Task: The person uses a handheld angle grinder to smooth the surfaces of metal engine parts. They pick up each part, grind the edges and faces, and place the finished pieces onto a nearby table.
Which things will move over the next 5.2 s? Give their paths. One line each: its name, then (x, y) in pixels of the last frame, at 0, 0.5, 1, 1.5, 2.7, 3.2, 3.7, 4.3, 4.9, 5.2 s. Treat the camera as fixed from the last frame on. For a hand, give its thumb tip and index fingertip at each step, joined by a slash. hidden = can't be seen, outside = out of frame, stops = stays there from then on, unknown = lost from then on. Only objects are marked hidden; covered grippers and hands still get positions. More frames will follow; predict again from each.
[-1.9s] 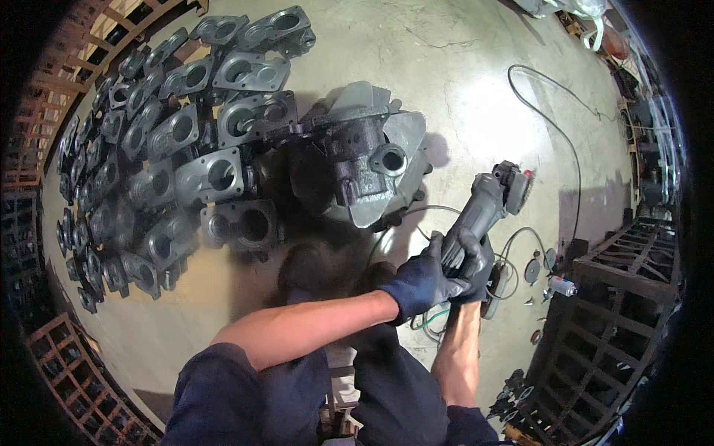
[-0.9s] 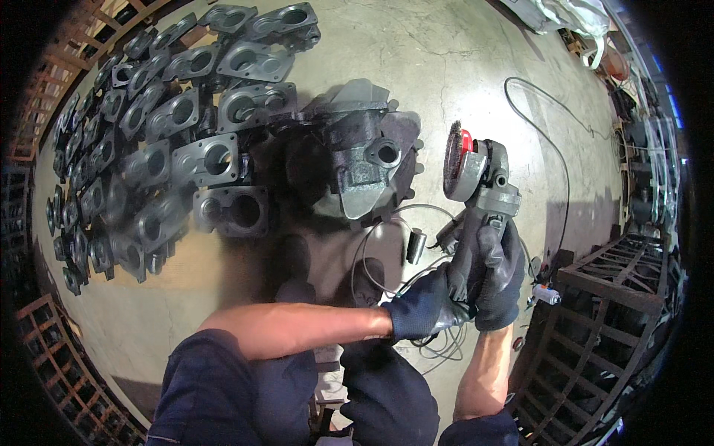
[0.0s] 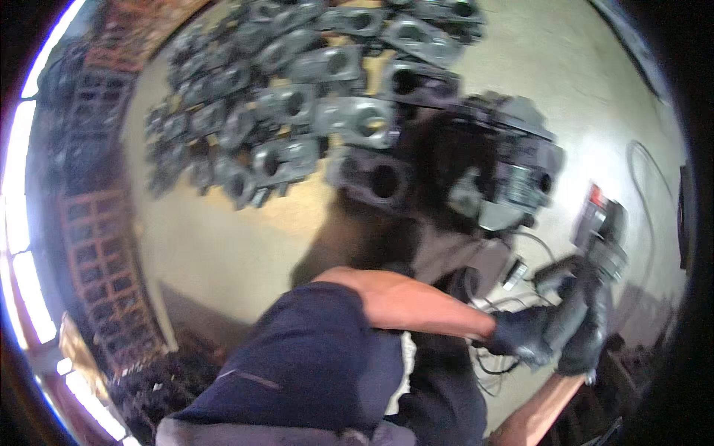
angle grinder with red wire brush: (597, 264) (588, 246) (582, 223) (586, 226) (590, 223) (598, 211) (592, 223) (592, 223) (592, 236) (593, 227)
left hand: (544, 358)/(552, 344) (546, 349)/(558, 336) (558, 335)/(562, 325) (562, 342)/(571, 326) (563, 341)/(577, 325) (572, 331)/(574, 321) (555, 339)/(568, 326) (563, 337)/(572, 329) (560, 349)/(573, 331) (561, 342)/(568, 329)
right hand: (598, 287)/(586, 265) (555, 284)/(575, 259) (553, 261)/(575, 238) (558, 268)/(581, 245) (565, 269)/(583, 248) (561, 261)/(586, 242) (561, 271)/(580, 247) (564, 273)/(582, 248) (562, 284)/(582, 257) (561, 275)/(580, 251)

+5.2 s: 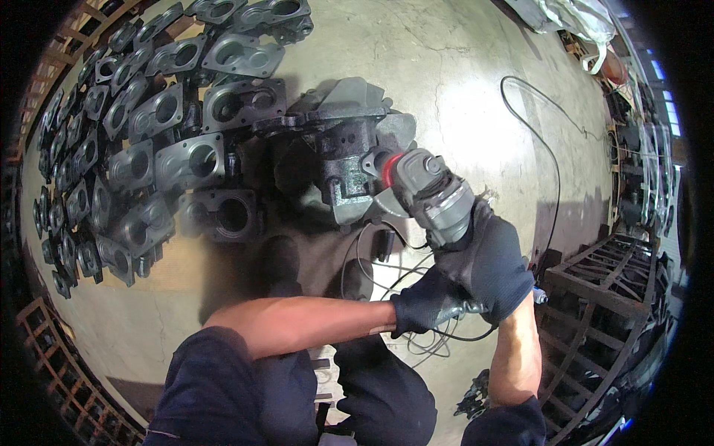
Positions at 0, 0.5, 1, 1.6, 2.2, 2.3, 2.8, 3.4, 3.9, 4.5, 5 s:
angle grinder with red wire brush: (445, 212) (462, 235) (467, 227) (466, 228) (481, 227) (487, 224) (476, 210) (454, 182) (398, 217) stops
dark cast metal housing with oval flange: (347, 157) (347, 157) (347, 157) (347, 157) (347, 157) (347, 157) (347, 157) (362, 170) (360, 193) (345, 162) (355, 162)
small dark metal cylinder: (382, 245) (382, 245) (382, 245) (382, 245) (382, 245) (382, 245) hidden hidden hidden (420, 279) (381, 240)
left hand: (476, 305)/(478, 289) (473, 320)/(479, 304) (453, 308)/(449, 286) (450, 317)/(457, 293) (455, 311)/(456, 288) (453, 308)/(453, 283) (430, 260)/(425, 234) (366, 125)/(370, 126) (390, 177)/(375, 163) (336, 127)/(358, 111) (360, 111)/(353, 109)
right hand: (443, 249)/(458, 217) (448, 268)/(468, 240) (449, 249)/(451, 231) (442, 254)/(459, 223) (454, 250)/(468, 230) (464, 249)/(464, 229) (454, 213)/(441, 212) (436, 177)/(424, 164) (434, 216)/(440, 219) (415, 275)/(419, 276) (376, 244)/(384, 245)

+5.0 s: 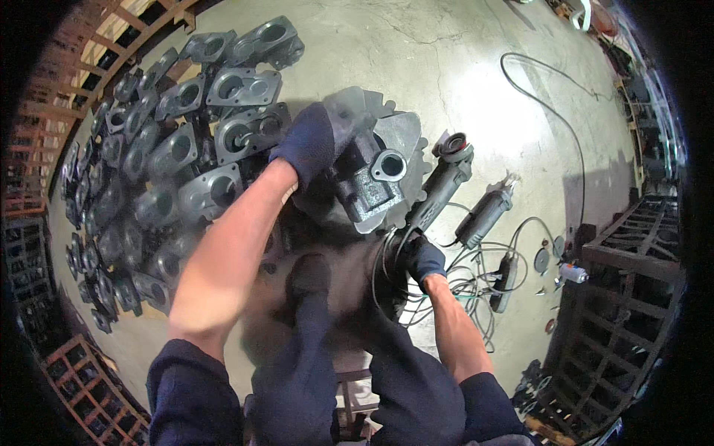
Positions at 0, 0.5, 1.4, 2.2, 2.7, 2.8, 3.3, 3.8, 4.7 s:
dark cast metal housing with oval flange: (363, 169) (359, 172) (362, 175) (361, 176) (362, 177) (362, 177) (364, 178) (367, 176) (360, 195)
small dark metal cylinder: (411, 243) (469, 202) (404, 158) (395, 143) (390, 151) (389, 150) (388, 143) (396, 144) (417, 259)
left hand: (358, 119)/(352, 119) (371, 114)/(357, 119) (367, 117)/(354, 118) (366, 116)/(355, 120) (363, 118)/(360, 119) (365, 118)/(360, 121) (363, 119)/(357, 120) (365, 119)/(362, 119) (375, 183)/(359, 180)
right hand: (404, 247)/(413, 248) (469, 214)/(473, 187) (382, 157)/(391, 145) (378, 120)/(379, 130) (377, 126)/(378, 135) (379, 126)/(379, 132) (382, 114)/(378, 131) (393, 108)/(393, 130) (418, 243)/(413, 246)

